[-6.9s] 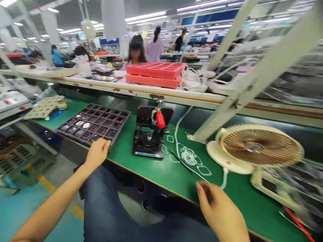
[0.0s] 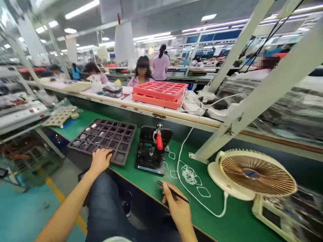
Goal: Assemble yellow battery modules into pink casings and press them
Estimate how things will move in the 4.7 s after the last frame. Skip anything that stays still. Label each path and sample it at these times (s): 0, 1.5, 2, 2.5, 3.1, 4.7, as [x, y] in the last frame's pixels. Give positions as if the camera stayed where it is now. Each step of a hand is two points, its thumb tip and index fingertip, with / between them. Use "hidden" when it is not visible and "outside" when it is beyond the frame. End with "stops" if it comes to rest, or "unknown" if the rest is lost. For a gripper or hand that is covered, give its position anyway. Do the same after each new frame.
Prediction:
black tweezers: [174, 193] [190, 209] [205, 219] [213, 219] outside hidden
pink casing with yellow battery: hidden [114, 155] [126, 162] [141, 172] [163, 186] hidden
right hand: [169, 187]/[165, 185] [180, 195]/[176, 187] [207, 205]/[184, 203] [194, 201]/[192, 200] outside unknown

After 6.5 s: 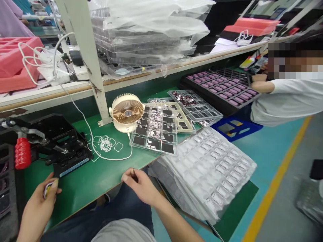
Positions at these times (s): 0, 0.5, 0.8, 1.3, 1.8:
black tweezers: [135, 176] [107, 183] [98, 208] [100, 208] [106, 200]
pink casing with yellow battery: hidden [74, 201] [72, 208] [71, 210] [75, 203]
right hand: [124, 174]/[125, 181] [95, 189]/[93, 186] [87, 210]/[72, 212] [88, 208]/[73, 212] [97, 195]/[90, 195]

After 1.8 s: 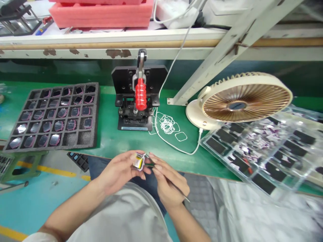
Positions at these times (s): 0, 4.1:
black tweezers: [171, 183] [202, 209]
pink casing with yellow battery: [139, 161] [128, 153]
left hand: [139, 157]/[145, 153] [132, 151]/[133, 147]
right hand: [155, 168]/[156, 166] [200, 198]/[187, 200]

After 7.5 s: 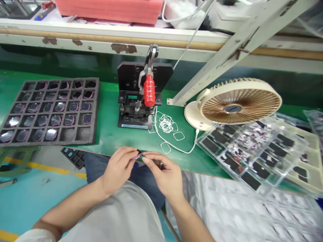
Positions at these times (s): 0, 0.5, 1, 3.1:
black tweezers: [159, 163] [152, 161] [152, 157] outside
small black screen module: [141, 153] [134, 149] [135, 147] [143, 169]
right hand: [145, 158]/[145, 158] [137, 155]/[140, 163] [138, 153]/[141, 161] outside

